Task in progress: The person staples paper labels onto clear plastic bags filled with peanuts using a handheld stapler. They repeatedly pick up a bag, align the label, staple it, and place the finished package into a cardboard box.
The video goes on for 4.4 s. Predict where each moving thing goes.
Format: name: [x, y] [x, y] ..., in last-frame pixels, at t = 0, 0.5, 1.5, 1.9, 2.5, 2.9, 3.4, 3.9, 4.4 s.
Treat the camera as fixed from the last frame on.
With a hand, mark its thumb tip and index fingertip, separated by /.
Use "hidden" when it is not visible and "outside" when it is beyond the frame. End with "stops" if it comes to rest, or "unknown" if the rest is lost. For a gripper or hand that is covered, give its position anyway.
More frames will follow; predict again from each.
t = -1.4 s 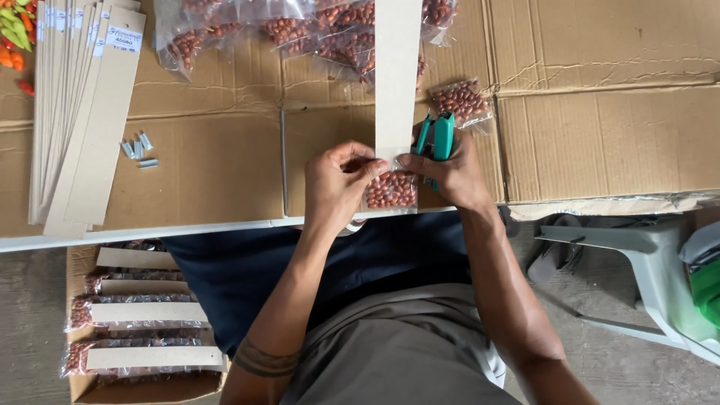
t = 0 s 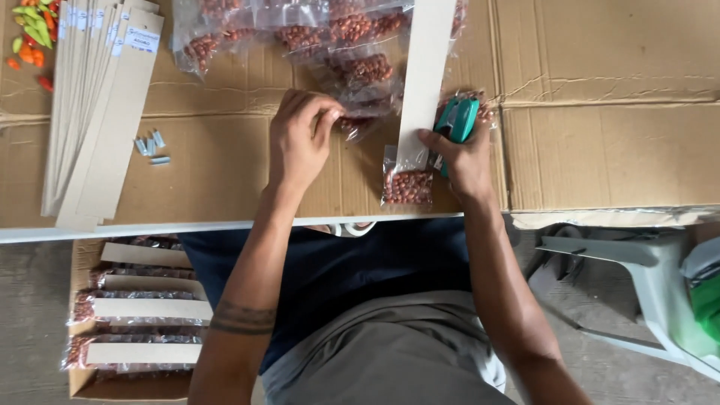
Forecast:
green stapler: [456, 126] [448, 122] [435, 99] [441, 107] [439, 108] [443, 108] [441, 110] stops
long cardboard label strip: [426, 79] [409, 80] [414, 84] [415, 96] [404, 86] [407, 83] [395, 86] [395, 101] [393, 105]
small bag of peanuts: [407, 186] [398, 195] [410, 192] [400, 213] [394, 208] [400, 208] [405, 214] stops
small bag of peanuts: [356, 121] [400, 167] [405, 170] [401, 186] [395, 182] [406, 185] [409, 179] [404, 197] [406, 199]
small bag of peanuts: hidden hidden [311, 145] [305, 180] [296, 200] [376, 165] [381, 158] [401, 169] [403, 172]
small bag of peanuts: hidden [332, 131] [332, 131] [341, 163] [337, 181] [337, 181] [337, 181] [337, 181] [343, 178]
left hand: [333, 108]/[339, 113] [386, 143]/[384, 143] [391, 149]/[392, 150] [341, 216]/[325, 181] [329, 213]/[339, 209] [383, 140]/[387, 136] [389, 133]/[389, 129] [392, 144]/[386, 137] [392, 148]/[386, 139]
right hand: [410, 134]/[428, 122] [413, 129]/[424, 121] [443, 67]/[429, 64] [410, 124]/[411, 111] [406, 118]/[430, 122] [413, 110]/[411, 107] [416, 114]/[430, 119] [406, 126]/[415, 114] [404, 127]/[415, 115]

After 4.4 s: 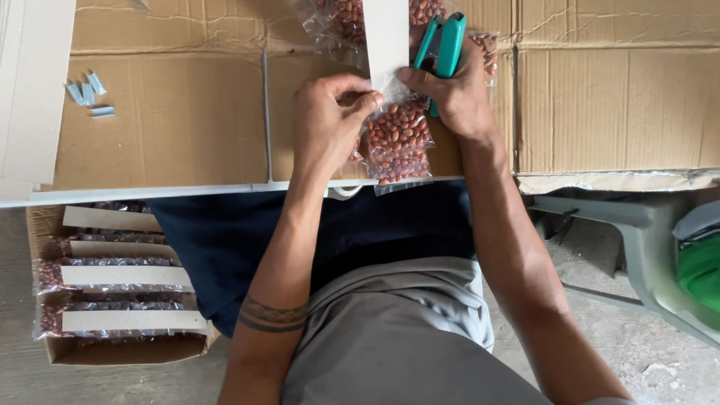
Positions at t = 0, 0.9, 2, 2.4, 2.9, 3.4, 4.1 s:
green stapler: [443, 54] [449, 26] [459, 30] [486, 20] [445, 6] outside [480, 8]
long cardboard label strip: [387, 43] [403, 19] [410, 11] [416, 13] [423, 6] outside outside
small bag of peanuts: [403, 177] [396, 162] [397, 163] [398, 162] [421, 155] [521, 222] [410, 162]
small bag of peanuts: [399, 160] [396, 146] [398, 149] [398, 148] [418, 138] [555, 220] [411, 145]
small bag of peanuts: [397, 128] [395, 114] [400, 131] [400, 132] [415, 121] [592, 219] [413, 117]
small bag of peanuts: [326, 134] [337, 127] [404, 95] [408, 96] [414, 94] [631, 218] [413, 100]
small bag of peanuts: [485, 54] [485, 54] [485, 54] [485, 54] [485, 54] [483, 99] [426, 75]
left hand: [384, 98]/[377, 87] [357, 112]/[343, 60] [393, 54]/[383, 37] [401, 55]/[394, 53] [403, 69]/[406, 66] [479, 187]/[488, 93] [415, 38]/[400, 17]
right hand: [399, 72]/[413, 57] [407, 53]/[428, 45] [414, 47]/[430, 42] outside outside outside/[716, 149] [433, 21]/[450, 16]

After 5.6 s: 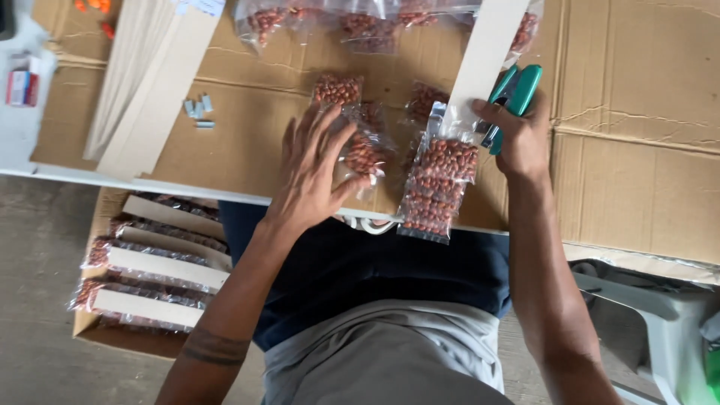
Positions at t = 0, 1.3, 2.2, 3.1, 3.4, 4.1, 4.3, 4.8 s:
green stapler: [512, 99] [501, 103] [509, 82] [529, 90] [528, 97] [537, 96] [506, 92] [521, 88]
long cardboard label strip: [484, 62] [467, 82] [482, 77] [484, 79] [485, 70] [477, 79] [484, 85] [443, 86]
small bag of peanuts: [425, 227] [421, 234] [458, 242] [446, 243] [448, 247] [449, 250] [450, 252] [461, 263]
small bag of peanuts: [430, 209] [425, 218] [459, 225] [449, 227] [450, 231] [450, 234] [450, 236] [460, 246]
small bag of peanuts: [435, 189] [429, 199] [460, 207] [451, 211] [452, 218] [451, 220] [451, 223] [458, 231]
small bag of peanuts: [440, 175] [432, 187] [461, 191] [454, 194] [455, 200] [454, 202] [453, 205] [457, 214]
small bag of peanuts: [449, 158] [437, 173] [464, 174] [460, 178] [458, 184] [456, 187] [455, 190] [455, 196]
small bag of peanuts: [362, 155] [446, 144] [470, 149] [469, 152] [465, 169] [460, 173] [459, 177] [453, 181]
small bag of peanuts: hidden hidden hidden hidden [469, 137] [466, 144] [468, 147] [448, 153]
small bag of peanuts: [367, 118] [367, 118] [367, 118] [367, 118] [367, 118] [367, 118] [367, 118] [377, 129]
left hand: [373, 180]/[355, 125] [454, 111]/[442, 103] [472, 121]/[458, 117] [388, 202]/[391, 199] [463, 105]/[454, 113] [461, 113]/[456, 108] [457, 115]/[463, 111] [402, 178]/[380, 132]
right hand: [466, 99]/[489, 89] [470, 115]/[483, 96] [526, 44]/[504, 60] [488, 95]/[507, 90] [507, 89]/[507, 79] [548, 66]/[525, 78] [541, 44]/[545, 45] [482, 101]/[494, 93]

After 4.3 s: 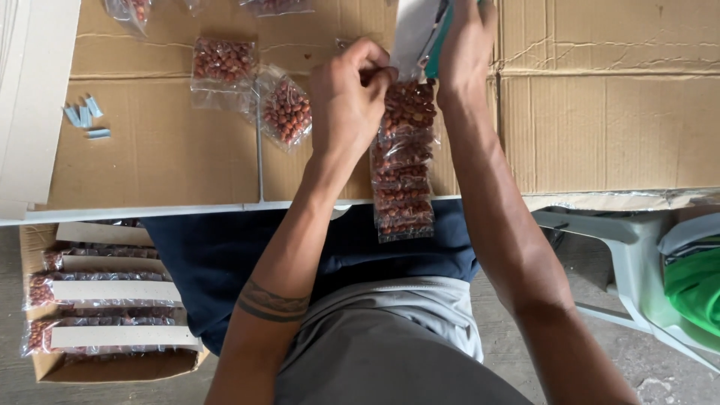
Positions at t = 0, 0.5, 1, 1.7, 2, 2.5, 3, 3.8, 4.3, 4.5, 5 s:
green stapler: [439, 39] [452, 33] [425, 24] [444, 35] [442, 39] [426, 5] outside [425, 3] outside outside outside
long cardboard label strip: [414, 34] [367, 43] [380, 24] [387, 25] [382, 30] [395, 31] outside outside outside outside outside
small bag of peanuts: [405, 227] [417, 237] [416, 238] [413, 239] [415, 240] [414, 241] [396, 223] [395, 222] [395, 222] [391, 219] [402, 226]
small bag of peanuts: [403, 210] [413, 220] [413, 222] [412, 224] [412, 224] [411, 224] [394, 208] [393, 208] [393, 208] [391, 206] [403, 211]
small bag of peanuts: [402, 196] [409, 205] [411, 206] [409, 210] [409, 210] [408, 208] [392, 193] [390, 192] [391, 190] [389, 189] [405, 193]
small bag of peanuts: [401, 177] [405, 186] [408, 186] [408, 192] [407, 192] [407, 190] [389, 172] [389, 173] [389, 171] [388, 170] [407, 173]
small bag of peanuts: [401, 160] [400, 167] [404, 166] [406, 173] [405, 173] [405, 172] [389, 154] [389, 154] [388, 152] [387, 150] [414, 153]
small bag of peanuts: [403, 144] [395, 151] [401, 148] [404, 155] [403, 157] [404, 153] [387, 135] [387, 136] [386, 135] [386, 134] [417, 136]
small bag of peanuts: [407, 109] [385, 121] [394, 117] [403, 138] [401, 141] [403, 136] [384, 118] [386, 122] [385, 120] [387, 118] [421, 120]
small bag of peanuts: [286, 110] [286, 110] [322, 187] [403, 102] [401, 107] [402, 111] [364, 80] [384, 75] [381, 76] [385, 76] [419, 95]
small bag of peanuts: [223, 63] [223, 63] [223, 63] [223, 63] [223, 63] [223, 63] [220, 88] [379, 67] [384, 67] [390, 67] [426, 68]
small bag of peanuts: [344, 66] [344, 66] [344, 66] [344, 66] [344, 66] [344, 66] [344, 66] hidden hidden hidden [326, 86]
left hand: [389, 74]/[393, 69] [339, 157]/[306, 109] [313, 192]/[313, 176] [379, 75]/[370, 58] [375, 79]/[365, 60] [384, 87]/[378, 74] [280, 163]/[244, 93] [365, 34]/[345, 10] [376, 35]/[363, 19] [381, 38]/[376, 32] [362, 171]/[347, 94]
right hand: outside [412, 54]/[424, 42] [391, 59]/[415, 55] [399, 67]/[415, 42] [395, 70]/[414, 42] outside/[422, 4] [371, 16]/outside [382, 19]/[401, 5] outside outside [441, 14]/outside

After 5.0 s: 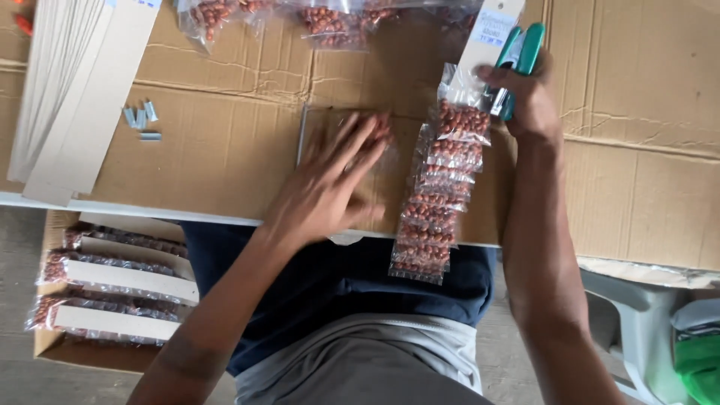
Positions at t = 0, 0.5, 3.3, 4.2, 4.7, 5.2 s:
green stapler: [518, 63] [502, 67] [499, 57] hidden hidden [489, 73]
long cardboard label strip: [484, 51] [458, 38] [432, 46] [247, 163] [123, 242] [123, 242]
small bag of peanuts: [450, 169] [437, 175] [436, 159] hidden hidden hidden
small bag of peanuts: [456, 151] [438, 161] [439, 141] hidden hidden hidden
small bag of peanuts: [462, 121] [443, 146] [446, 125] hidden hidden hidden
small bag of peanuts: [371, 133] [446, 121] [449, 100] hidden hidden hidden
left hand: [389, 211]/[386, 139] [434, 87]/[439, 89] [455, 171]/[425, 68] unknown
right hand: [484, 76]/[515, 45] [507, 49]/[475, 39] [462, 47]/[474, 19] unknown

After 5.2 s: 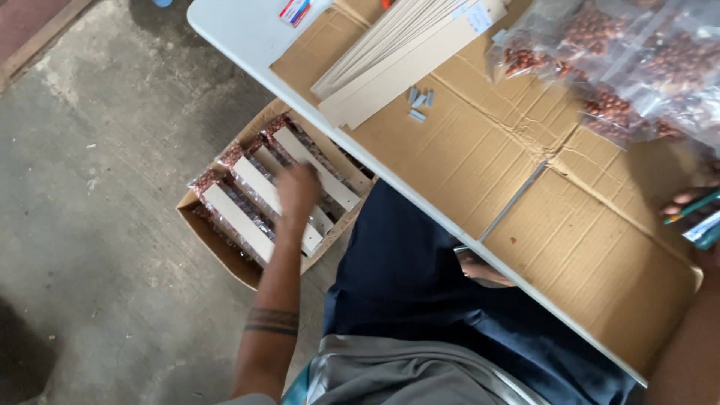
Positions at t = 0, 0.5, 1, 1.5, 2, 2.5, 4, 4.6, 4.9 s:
green stapler: [700, 219] outside [701, 299] [704, 324] [696, 321] outside [654, 264] [708, 278] [684, 270]
long cardboard label strip: [414, 65] [409, 47] [702, 194] outside [710, 217] outside [667, 205] [664, 220] [693, 234]
small bag of peanuts: hidden hidden hidden hidden [429, 157] [429, 157] [515, 257] [514, 255] [518, 269]
large clear plastic bag of peanut packets: [624, 65] [624, 65] [624, 65] outside outside outside stops
left hand: [312, 175]/[313, 176] [348, 66]/[354, 59] [609, 188]/[609, 171] [692, 45]/outside [645, 140]/[674, 70] [516, 128]/[515, 134] [595, 251]/[590, 239] [597, 251]/[592, 249] [591, 261]/[595, 265]
right hand: outside/[696, 188] outside [652, 267]/[679, 271] [667, 294]/[688, 305] [662, 291]/[683, 297] [686, 296]/[711, 295] [605, 243]/[623, 251] outside/[705, 245] outside/[691, 245]

